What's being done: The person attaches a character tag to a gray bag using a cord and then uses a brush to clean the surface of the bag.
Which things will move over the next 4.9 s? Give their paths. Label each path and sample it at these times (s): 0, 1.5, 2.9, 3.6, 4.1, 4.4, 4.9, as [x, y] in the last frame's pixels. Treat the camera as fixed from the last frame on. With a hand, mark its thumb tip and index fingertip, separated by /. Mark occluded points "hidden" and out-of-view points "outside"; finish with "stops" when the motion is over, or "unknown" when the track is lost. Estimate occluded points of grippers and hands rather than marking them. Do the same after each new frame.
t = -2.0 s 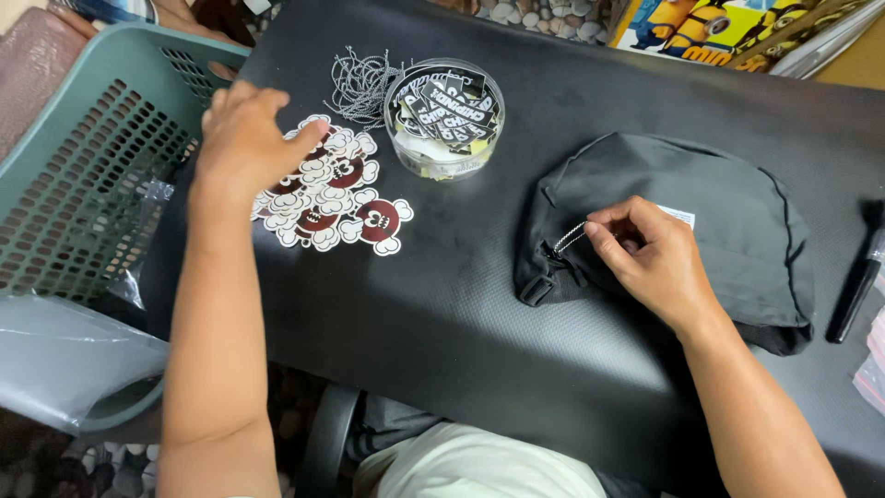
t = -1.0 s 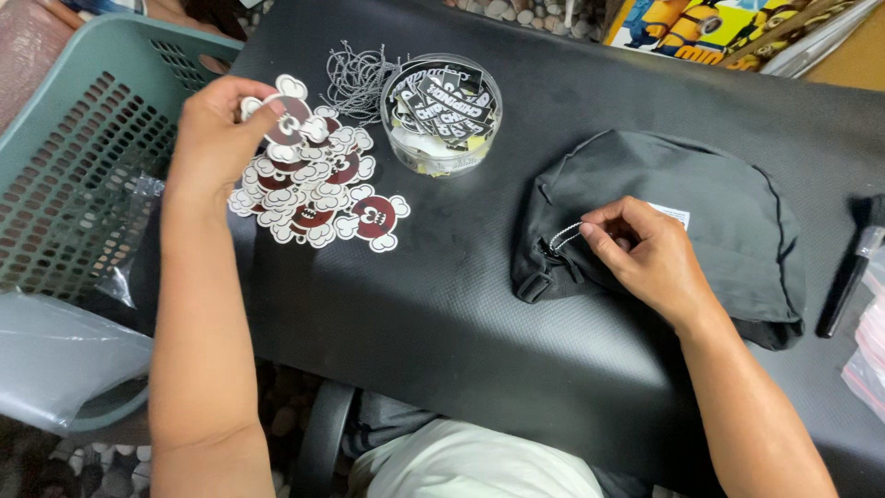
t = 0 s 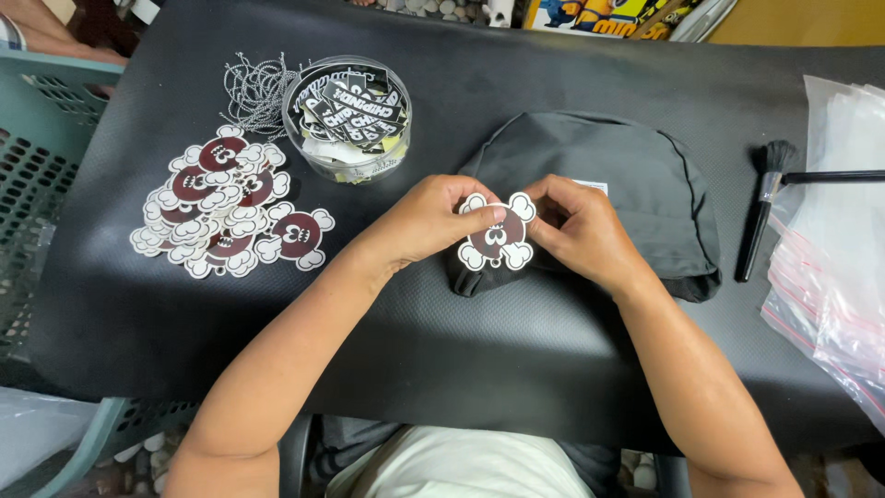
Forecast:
maroon and white skull-and-crossbones tag: [496, 232] [562, 150] [526, 159] [515, 166] stops
left hand: [503, 218]/[502, 212] [505, 157]/[507, 152] [498, 201]/[499, 192] [495, 206]/[494, 201] stops
right hand: [518, 220]/[517, 207] [584, 160]/[580, 147] [539, 189]/[541, 178] [525, 196]/[534, 189] stops

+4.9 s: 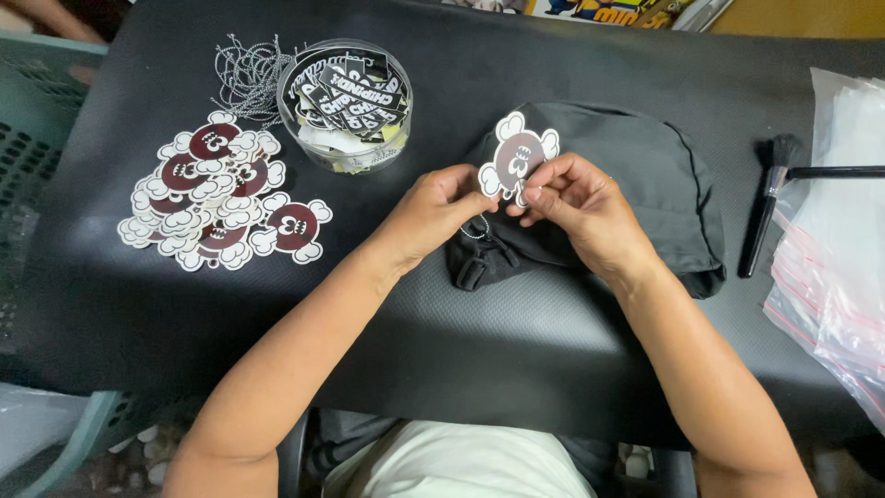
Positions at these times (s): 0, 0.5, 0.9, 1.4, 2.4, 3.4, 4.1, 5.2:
maroon and white skull-and-crossbones tag: [519, 158] [517, 159] [516, 160] [518, 157] [517, 157] [515, 164] [517, 169] [502, 182]
left hand: [497, 198]/[497, 197] [501, 198]/[500, 198] [496, 198]/[496, 198] [498, 199]/[497, 201] [506, 193]/[504, 198] [500, 199]/[495, 206] [501, 202]/[499, 208] [466, 226]/[445, 226]
right hand: [526, 191]/[532, 182] [526, 193]/[530, 182] [525, 194]/[528, 184] [524, 191]/[529, 182] [522, 190]/[527, 180] [509, 200]/[502, 190] [511, 203]/[513, 200] [509, 207]/[518, 195]

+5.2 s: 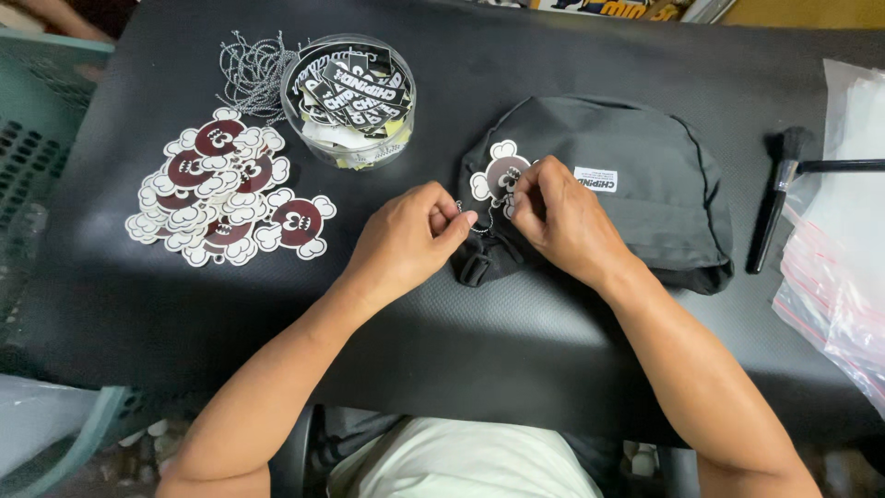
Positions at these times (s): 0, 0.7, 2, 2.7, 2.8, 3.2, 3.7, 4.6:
maroon and white skull-and-crossbones tag: [507, 177] [511, 209] stops
silver ball chain cord: [487, 225] [507, 200] stops
left hand: [471, 221]/[450, 221] [508, 205]/[507, 196] [502, 205]/[498, 196] [500, 202]/[502, 194] [499, 199]/[499, 192] [497, 194]/[495, 192] [499, 202]/[502, 197] [498, 204]/[502, 197]
right hand: [515, 202]/[523, 190] [529, 186]/[530, 189] [506, 193]/[502, 183] [514, 183]/[512, 184] [517, 182]/[511, 178] [515, 188]/[515, 175] [511, 184]/[510, 174] [514, 178]/[511, 162]

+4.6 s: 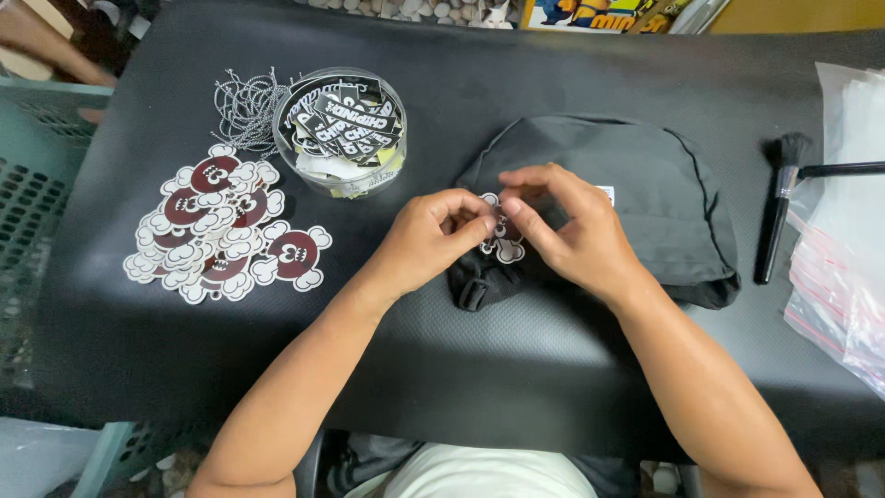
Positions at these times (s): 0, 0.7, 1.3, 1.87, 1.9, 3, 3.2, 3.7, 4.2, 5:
left hand: [493, 227]/[497, 219] [489, 221]/[493, 212] [492, 225]/[490, 217] [484, 225]/[483, 215] [484, 225]/[484, 215] [482, 228]/[485, 220] [485, 229]/[487, 219] [481, 224]/[483, 215] [487, 225]/[488, 216] [481, 229]/[477, 222]
right hand: [506, 202]/[502, 186] [503, 230]/[506, 217] [486, 241]/[488, 237] [487, 244]/[490, 223] [486, 245]/[491, 224] [487, 223]/[484, 208] [488, 226]/[489, 207] [492, 216]/[497, 197] [495, 212]/[500, 196] [503, 208]/[502, 197]

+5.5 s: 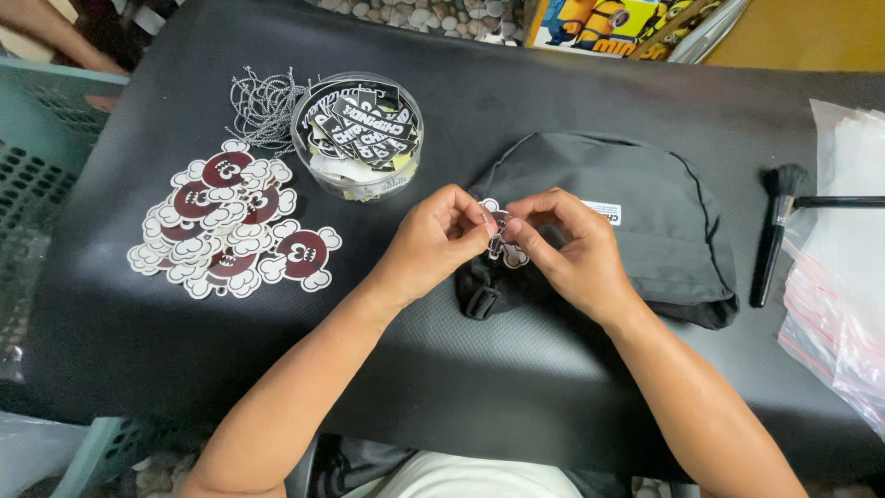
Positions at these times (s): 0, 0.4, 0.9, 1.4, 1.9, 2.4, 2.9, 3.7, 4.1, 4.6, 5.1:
right hand: [508, 221]/[513, 212] [507, 223]/[511, 213] [504, 231]/[505, 232] [497, 230]/[501, 221] [491, 235]/[497, 221] [499, 236]/[496, 226] [516, 219]/[514, 198] [497, 248]/[499, 238] [502, 238]/[493, 224] [503, 235]/[503, 234] [503, 232]/[504, 231]

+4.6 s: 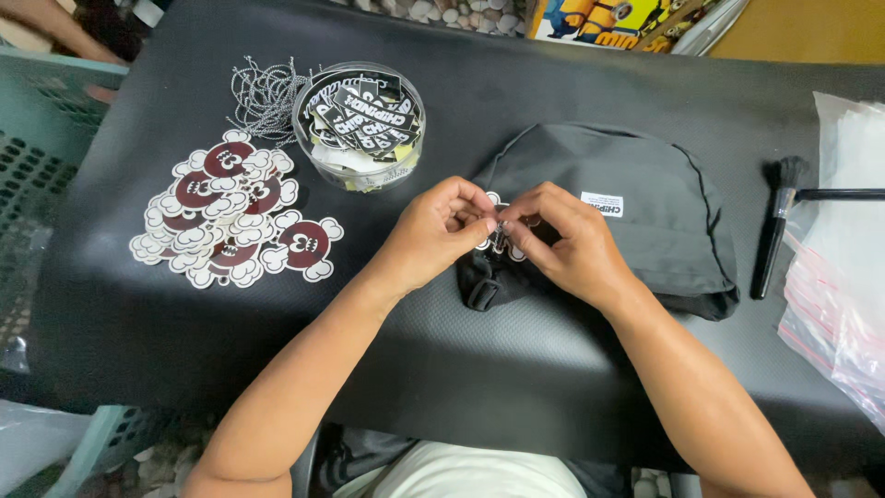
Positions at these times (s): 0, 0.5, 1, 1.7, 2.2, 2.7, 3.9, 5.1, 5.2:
left hand: [492, 227]/[490, 205] [498, 229]/[498, 216] [499, 231]/[499, 221] [496, 228]/[494, 223] [490, 221]/[490, 220] [484, 223]/[486, 222] [491, 224]/[489, 221] [487, 231]/[481, 219] [479, 228]/[477, 216]
right hand: [506, 225]/[506, 224] [506, 221]/[507, 220] [504, 222]/[506, 222] [508, 222]/[506, 222] [514, 223]/[517, 222] [518, 229]/[524, 226] [503, 247]/[509, 234] [527, 230]/[525, 197] [523, 242]/[524, 205]

